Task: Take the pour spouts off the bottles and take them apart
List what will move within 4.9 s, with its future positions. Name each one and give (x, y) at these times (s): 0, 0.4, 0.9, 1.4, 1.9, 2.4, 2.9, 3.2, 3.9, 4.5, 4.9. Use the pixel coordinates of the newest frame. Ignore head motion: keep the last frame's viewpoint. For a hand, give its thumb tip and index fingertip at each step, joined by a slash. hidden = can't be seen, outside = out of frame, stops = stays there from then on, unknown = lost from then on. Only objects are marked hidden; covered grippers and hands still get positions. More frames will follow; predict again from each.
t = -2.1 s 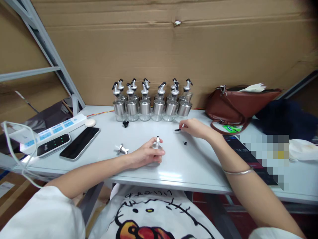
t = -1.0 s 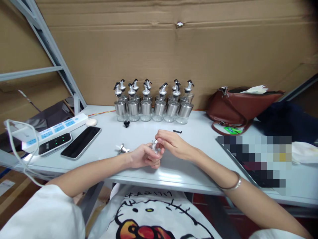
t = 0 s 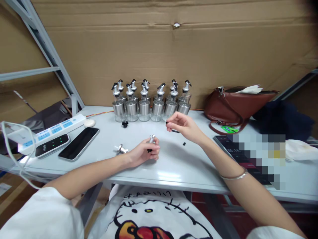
silver pour spout body: (152, 139) (152, 140) (152, 140) (153, 146) (151, 147) (159, 133) (151, 137) (155, 134) (155, 130) (130, 147) (124, 145)
small black spout tip: (167, 123) (181, 136) (181, 142) hidden hidden hidden hidden hidden hidden (181, 142) (181, 142)
black rubber stopper: (150, 151) (150, 151) (150, 151) (151, 146) (153, 139) (154, 132) (148, 137) (150, 133) (131, 124) (125, 124) (124, 124)
left hand: (160, 148)/(156, 144) (161, 150)/(157, 146) (161, 150)/(158, 146) (166, 160)/(163, 147) (160, 160)/(155, 150) (156, 136)/(154, 132) (150, 137)/(147, 138) (150, 121)/(143, 134) (131, 125)/(133, 124) (122, 120)/(126, 121) unknown
right hand: (167, 124)/(169, 123) (179, 139)/(182, 137) (177, 140)/(184, 143) (154, 147)/(161, 149) (153, 148)/(154, 149) (161, 131)/(161, 138) (154, 139)/(156, 144) (164, 135)/(159, 133) (161, 132)/(155, 130) (135, 149)/(134, 146) (138, 147)/(133, 142)

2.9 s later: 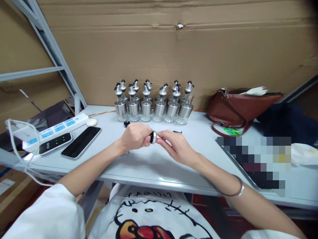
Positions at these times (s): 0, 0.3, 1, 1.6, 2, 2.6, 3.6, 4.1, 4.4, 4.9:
silver pour spout body: (155, 137) (158, 134) (158, 130) (133, 147) (130, 143) stops
black rubber stopper: (151, 137) (153, 133) (133, 124) (127, 124) stops
steel-sleeved glass bottle: (172, 111) (172, 111) (172, 111) (172, 111) (172, 111) (171, 110) (159, 166) (158, 170) (160, 164) (161, 153)
silver pour spout body: (176, 93) (176, 93) (176, 93) (176, 93) (176, 93) (175, 92) (165, 126) (163, 144) (164, 137) hidden
black spout lever: (177, 87) (177, 87) (177, 87) (177, 87) (177, 87) (176, 87) (166, 115) (165, 137) (167, 121) hidden
left hand: (152, 137)/(149, 138) (152, 121)/(145, 134) (133, 125)/(134, 124) (124, 120)/(128, 121) unknown
right hand: (156, 140)/(158, 145) (166, 135)/(161, 134) (163, 133)/(157, 131) (137, 150)/(136, 146) (140, 147)/(135, 142) (171, 95)/(174, 90) (164, 118)/(163, 131) (160, 140)/(155, 147) (165, 123)/(161, 140) unknown

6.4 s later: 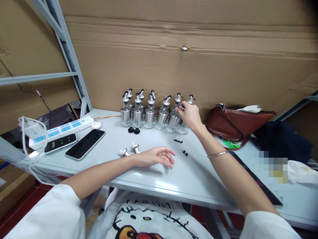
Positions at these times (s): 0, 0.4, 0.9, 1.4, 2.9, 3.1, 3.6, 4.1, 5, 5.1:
silver pour spout body: (181, 107) (178, 118) (165, 145) (162, 144) (164, 152) stops
black spout lever: hidden hidden (167, 139) (163, 139) (165, 144) (165, 144) (165, 145) (165, 145) (178, 135) (179, 135)
left hand: (172, 165)/(175, 157) (172, 159)/(173, 151) (171, 156)/(168, 148) (169, 150)/(158, 153) (172, 164)/(166, 164) (173, 164)/(166, 164) (174, 165)/(165, 165) (173, 168)/(166, 167) (174, 165)/(171, 161) (174, 165)/(171, 161)
right hand: (177, 109)/(178, 106) (171, 117)/(173, 117) (160, 140)/(162, 138) (162, 144)/(157, 134) (162, 146)/(167, 147) (163, 146)/(167, 148) (164, 149)/(167, 150) (166, 147)/(167, 152) (181, 131)/(182, 138) (182, 131)/(183, 137)

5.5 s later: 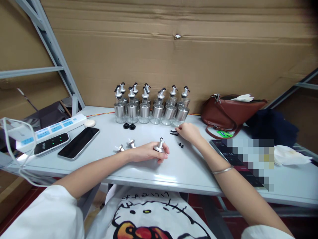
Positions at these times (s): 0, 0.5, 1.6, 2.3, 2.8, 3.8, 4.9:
silver pour spout body: (160, 147) (160, 147) (160, 146) (160, 146) (160, 145) (159, 135) (161, 137)
small black spout tip: (161, 139) (162, 139) (162, 138) (162, 138) (164, 138) (165, 125) (180, 142)
left hand: (170, 159)/(168, 155) (169, 159)/(168, 155) (169, 158)/(167, 154) (170, 158)/(167, 153) (168, 156)/(168, 151) (156, 126)/(162, 144) (162, 131)/(165, 145)
right hand: (177, 129)/(179, 133) (175, 132)/(174, 133) (176, 130)/(173, 133) (174, 131)/(173, 133) (159, 135)/(165, 144) (165, 124)/(166, 129) (177, 141)/(181, 144)

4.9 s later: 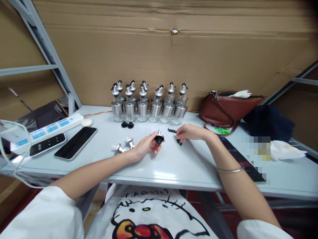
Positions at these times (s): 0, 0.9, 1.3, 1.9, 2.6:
silver pour spout body: (160, 135) (162, 134) (160, 132) (157, 128) (155, 126)
black rubber stopper: (159, 139) (158, 136) (156, 132) (153, 128) (123, 127)
left hand: (160, 129)/(163, 143) (160, 131)/(160, 136) (157, 135)/(154, 135) (153, 123)/(147, 135) (123, 127)/(123, 127)
right hand: (175, 139)/(180, 141) (162, 132)/(166, 132) (158, 133)/(159, 137) (161, 131)/(156, 129) (160, 129)/(157, 128)

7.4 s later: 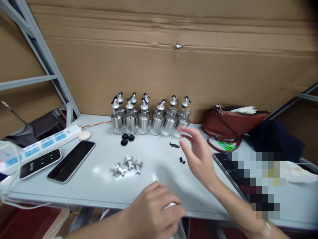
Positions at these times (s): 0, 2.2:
steel-sleeved glass bottle with spout: (157, 121) (169, 149)
left hand: (174, 210)/(182, 214) (156, 211)/(156, 211)
right hand: (182, 143)/(181, 131) (177, 136)/(175, 127)

